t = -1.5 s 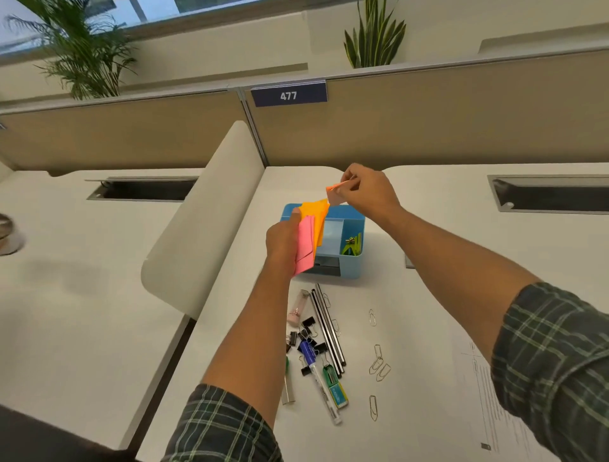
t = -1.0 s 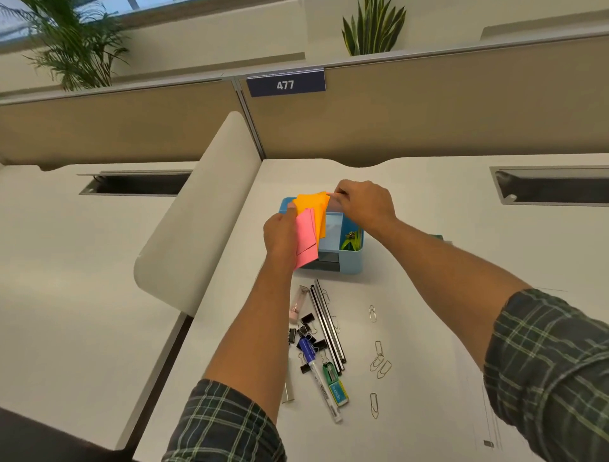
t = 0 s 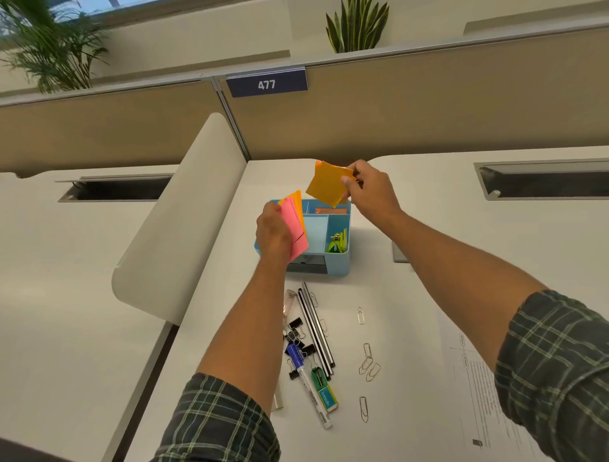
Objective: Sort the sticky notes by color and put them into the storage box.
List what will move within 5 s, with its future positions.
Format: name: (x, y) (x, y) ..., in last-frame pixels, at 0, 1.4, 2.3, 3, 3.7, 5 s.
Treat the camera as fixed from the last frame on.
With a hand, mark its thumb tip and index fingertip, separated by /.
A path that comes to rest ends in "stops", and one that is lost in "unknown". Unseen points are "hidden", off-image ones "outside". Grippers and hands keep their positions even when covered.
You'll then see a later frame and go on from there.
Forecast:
orange sticky notes: (329, 183) (338, 174) (332, 189) (334, 207) stops
pink sticky notes: (294, 229) (314, 197) (298, 184) (324, 192) (322, 198) (328, 209)
left hand: (275, 206)/(291, 214) (297, 184)/(291, 183) (276, 177)/(274, 177) (307, 184)/(303, 172) (319, 221)/(305, 208) (322, 227)/(313, 208)
right hand: (343, 174)/(346, 175) (353, 167)/(354, 170) (344, 184)/(347, 182) (335, 183)/(334, 178) (334, 194)/(333, 185) (342, 211)/(337, 197)

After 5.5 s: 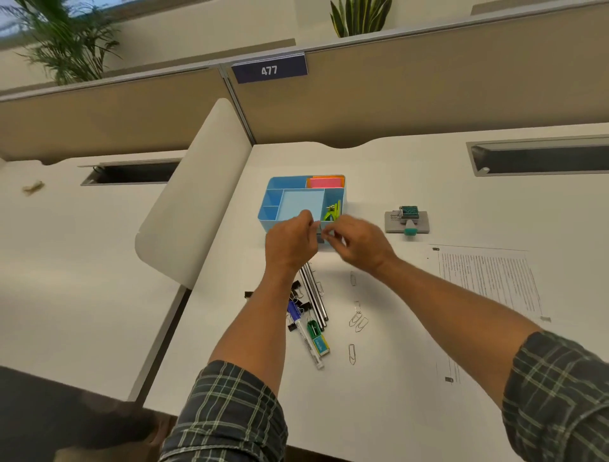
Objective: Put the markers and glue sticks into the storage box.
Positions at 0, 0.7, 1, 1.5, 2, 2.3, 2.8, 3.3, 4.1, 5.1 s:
white marker with blue cap: (304, 334) (311, 348) (310, 347) (293, 300) (286, 241) (284, 184) (284, 185) (275, 191) (278, 184) (278, 184)
clear pen with blue end: hidden (261, 344) (260, 343) (255, 344) (250, 259) (244, 194) (259, 191) (269, 197) (276, 199) (276, 199)
left hand: (316, 223)/(306, 229) (272, 299)/(255, 306) (262, 312)/(248, 315) (254, 311)/(247, 316) (242, 247)/(240, 246) (237, 191)/(234, 188) (260, 194)/(256, 183) (260, 191)/(265, 192) (284, 265)/(267, 267) (279, 327)/(269, 315)
right hand: (327, 235)/(329, 232) (286, 327)/(302, 318) (286, 326)/(305, 320) (285, 305)/(293, 297) (282, 225)/(288, 205) (288, 179)/(290, 171) (282, 183)/(282, 172) (279, 193)/(273, 181) (289, 271)/(297, 266) (300, 298)/(304, 294)

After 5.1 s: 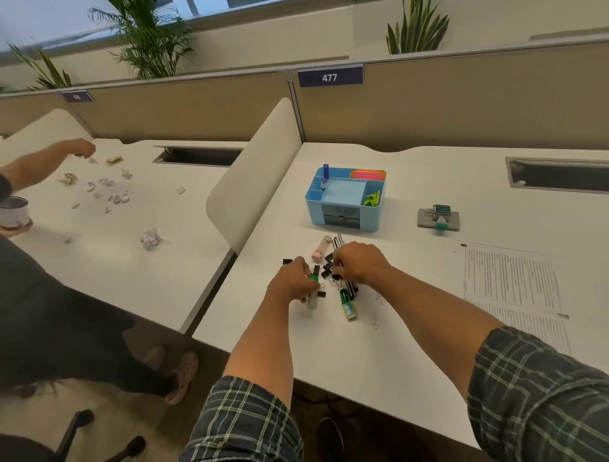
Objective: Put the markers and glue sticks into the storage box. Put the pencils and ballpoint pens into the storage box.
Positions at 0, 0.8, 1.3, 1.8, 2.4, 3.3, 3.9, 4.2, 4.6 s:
green-capped glue stick: (312, 291) (296, 242) (299, 183) (307, 185) (311, 194) stops
pink-capped glue stick: (322, 250) (323, 215) (325, 189) (324, 178) (322, 185) (320, 191) stops
pair of black striped pencils: (337, 242) (337, 242) (337, 242) (337, 242) (337, 242) (337, 242) (337, 242) (346, 262) (347, 266)
black striped pencil: (341, 239) (341, 239) (341, 239) (341, 239) (341, 239) (341, 239) (341, 239) (351, 260) (363, 262)
left hand: (315, 288)/(307, 277) (299, 236)/(292, 228) (302, 186)/(297, 175) (309, 188)/(305, 176) (311, 197)/(310, 188) (313, 213)/(311, 188) (335, 255)/(332, 254) (347, 271)/(337, 274) (358, 279)/(341, 278)
right hand: (335, 268)/(339, 265) (323, 258)/(315, 250) (321, 199)/(322, 186) (323, 181)/(328, 169) (317, 187)/(318, 180) (326, 214)/(320, 194) (351, 240)/(345, 237) (354, 275)/(346, 269) (368, 280)/(370, 277)

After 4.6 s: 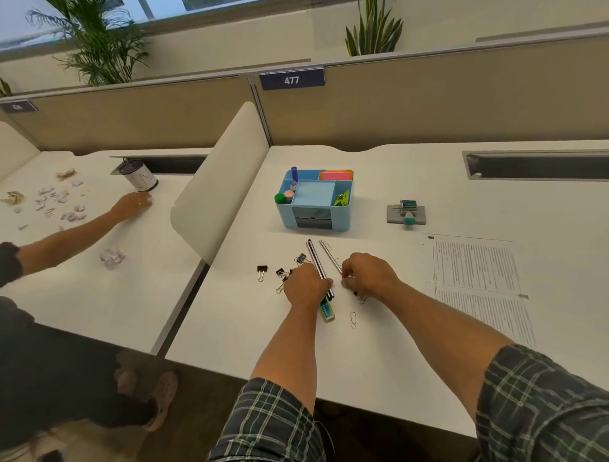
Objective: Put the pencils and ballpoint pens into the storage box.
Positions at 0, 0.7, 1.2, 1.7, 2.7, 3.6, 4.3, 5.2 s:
pair of black striped pencils: (319, 269) (328, 262) (327, 254) (327, 250) (333, 251) (332, 248) (296, 210) (297, 135)
black striped pencil: (335, 263) (341, 261) (338, 261) (334, 259) (340, 252) (342, 241) (344, 150) (326, 168)
left hand: (332, 280)/(316, 281) (330, 278)/(326, 277) (326, 272)/(322, 271) (329, 269)/(328, 265) (337, 261)/(331, 260) (343, 260)/(337, 265) (300, 210)/(300, 220) (304, 136)/(307, 138)
right hand: (343, 280)/(345, 277) (348, 278)/(348, 270) (344, 276)/(349, 274) (344, 268)/(342, 255) (356, 273)/(350, 271) (352, 252)/(348, 248) (340, 159)/(343, 164) (319, 167)/(324, 166)

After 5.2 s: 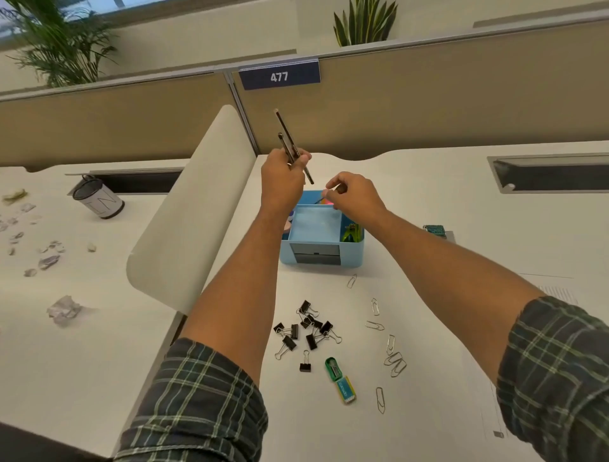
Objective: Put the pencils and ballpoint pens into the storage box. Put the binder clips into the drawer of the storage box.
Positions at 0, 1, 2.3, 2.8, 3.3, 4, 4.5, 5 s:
pair of black striped pencils: (293, 152) (307, 174) (324, 195) stops
black striped pencil: (331, 191) (334, 179) hidden (328, 196) stops
green pencil sharpener: (333, 369) (333, 369) (333, 369) (333, 369) (332, 369) (320, 287) (305, 221) (310, 223)
eraser in blue and yellow sleeve: (345, 390) (345, 390) (345, 390) (345, 391) (349, 387) (340, 300) (327, 222) (321, 225)
left hand: (302, 153)/(306, 155) (312, 172)/(308, 177) (343, 211)/(331, 219) (335, 338)/(323, 344) (331, 366)/(325, 367) (326, 277)/(316, 280) (310, 228)/(302, 214) (308, 227)/(305, 225)
right hand: (322, 189)/(328, 187) (331, 180)/(331, 180) (338, 255)/(340, 251) (337, 387)/(362, 364) (337, 394)/(351, 377) (330, 305)/(341, 292) (325, 233)/(326, 217) (320, 222)/(325, 221)

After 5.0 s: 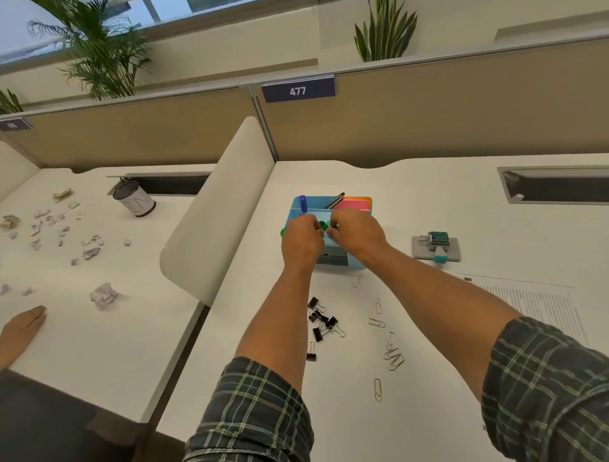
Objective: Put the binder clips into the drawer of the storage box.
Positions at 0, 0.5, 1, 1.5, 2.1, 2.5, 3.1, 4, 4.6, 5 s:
clear storage box drawer: (332, 256) (332, 256) (332, 256) (326, 256) (331, 256) (331, 269) (324, 284) stops
black binder clip: (313, 303) (313, 303) (313, 303) (313, 303) (313, 303) (313, 303) (313, 303) (318, 315) (312, 273) (318, 261)
left hand: (319, 229)/(316, 228) (319, 230)/(320, 229) (322, 246)/(319, 248) (312, 279)/(305, 248) (320, 282)/(316, 239) (321, 280)/(317, 239) (312, 311)/(309, 292) (312, 318)/(315, 312) (307, 272)/(305, 269) (313, 258)/(306, 262)
right hand: (329, 226)/(334, 224) (329, 233)/(331, 226) (332, 249)/(334, 246) (327, 285)/(324, 265) (324, 287)/(318, 265) (326, 297)/(318, 285) (322, 326)/(324, 305) (325, 332)/(326, 313) (327, 330)/(329, 323) (332, 325)/(333, 325)

